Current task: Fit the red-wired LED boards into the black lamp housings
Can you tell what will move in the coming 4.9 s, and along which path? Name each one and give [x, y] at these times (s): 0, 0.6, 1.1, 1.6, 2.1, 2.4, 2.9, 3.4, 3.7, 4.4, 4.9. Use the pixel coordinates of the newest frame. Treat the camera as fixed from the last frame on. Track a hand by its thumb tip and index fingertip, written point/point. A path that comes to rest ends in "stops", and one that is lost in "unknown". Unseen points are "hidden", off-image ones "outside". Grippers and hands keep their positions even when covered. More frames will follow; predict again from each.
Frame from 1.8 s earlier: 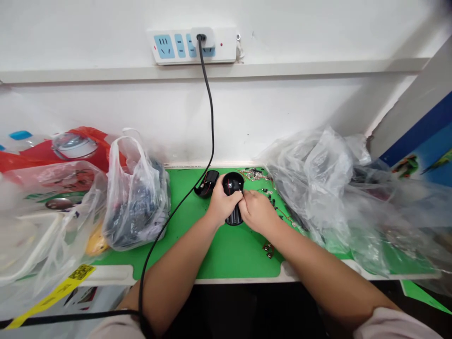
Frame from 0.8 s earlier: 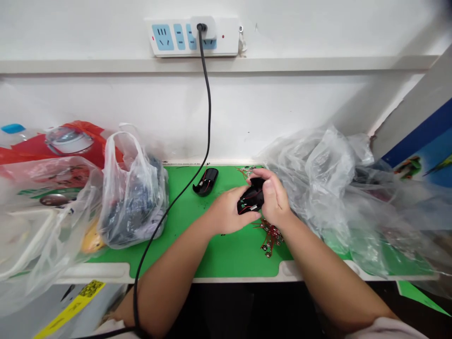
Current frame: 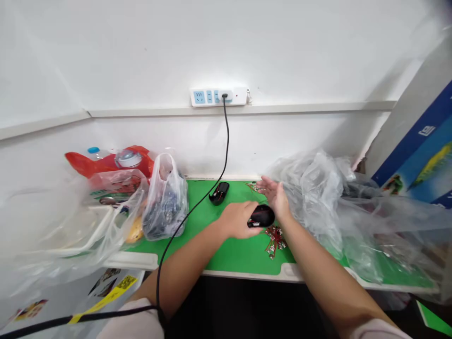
black lamp housing: [219, 193] [219, 193] [233, 205] [255, 233] [247, 244] [254, 204] [244, 208] [241, 208] [241, 208] [238, 204] [239, 205]
small black switch piece: hidden hidden hidden hidden hidden hidden hidden [263, 202] [261, 202] [252, 199] [250, 199]
right hand: [278, 182]/[260, 179] [211, 213]/[207, 197] [235, 214]/[240, 205] [274, 238]/[263, 230] [256, 227]/[243, 225] [263, 191]/[257, 175] [267, 179]/[260, 183] [265, 204]/[263, 205] [265, 206]/[264, 208] [255, 202]/[251, 193] [253, 199]/[251, 195]

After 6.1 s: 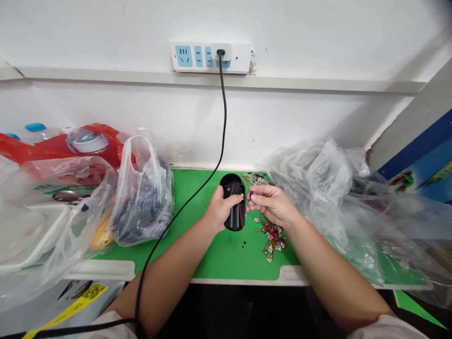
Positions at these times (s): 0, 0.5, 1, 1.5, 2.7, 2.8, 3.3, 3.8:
black lamp housing: [234, 202] [236, 203] [237, 204] [233, 202] [242, 213] [243, 215] [249, 201] [248, 201]
left hand: [245, 196]/[234, 189] [247, 198]/[237, 183] [247, 199]/[236, 182] [241, 197]/[235, 186] [252, 210]/[249, 197] [256, 216]/[254, 195] [260, 216]/[257, 195] [257, 216]/[252, 194]
right hand: [253, 198]/[251, 190] [251, 198]/[250, 193] [249, 199]/[248, 197] [244, 200]/[241, 210] [262, 187]/[254, 172] [259, 191]/[248, 176] [257, 195]/[251, 179] [258, 197]/[248, 184]

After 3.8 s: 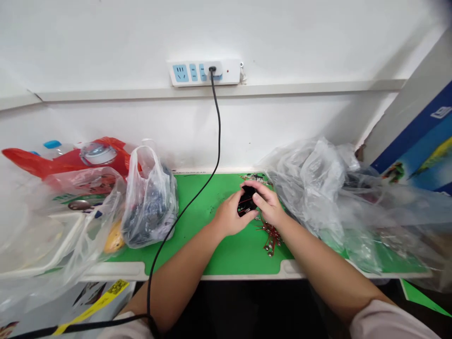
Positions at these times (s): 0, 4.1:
left hand: [256, 214]/[250, 194] [244, 292]/[244, 293]
right hand: [255, 196]/[245, 184] outside

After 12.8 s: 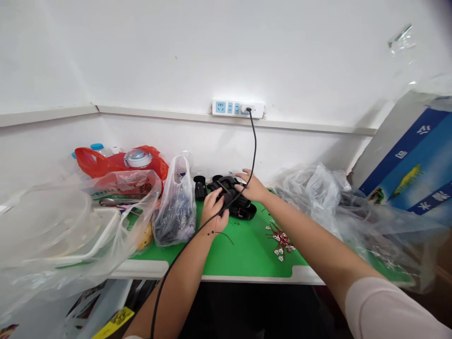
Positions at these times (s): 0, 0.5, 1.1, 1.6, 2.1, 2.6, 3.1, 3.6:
bunch of black lamp housings: [233, 198] [237, 193] [247, 186] stops
black lamp housing with red wire: hidden [248, 206] [266, 197] [258, 197] [252, 196] [257, 196] stops
left hand: [225, 209]/[228, 196] [243, 214]/[248, 199] [267, 203]/[264, 200] [263, 198]/[256, 194] [254, 194]/[249, 190] [259, 198]/[254, 188] [261, 201]/[258, 191] [258, 198]/[256, 195]
right hand: [236, 190]/[234, 178] [248, 209]/[246, 195] [278, 190]/[265, 188] [274, 188]/[272, 188] [269, 198]/[262, 194] [271, 194]/[267, 197] [270, 190]/[266, 199] [273, 193]/[270, 188]

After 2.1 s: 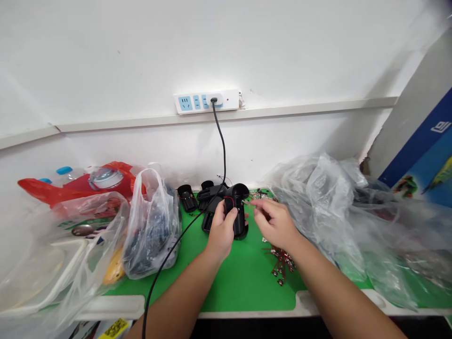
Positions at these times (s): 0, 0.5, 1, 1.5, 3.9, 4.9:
left hand: [238, 208]/[234, 201] [243, 213]/[238, 199] [247, 215]/[244, 201] [243, 211]/[243, 206] [245, 216]/[241, 202] [235, 209]/[236, 196]
right hand: [256, 211]/[248, 207] [256, 207]/[252, 210] [255, 203]/[252, 213] [260, 206]/[256, 198] [255, 213]/[253, 214] [250, 212]/[242, 206]

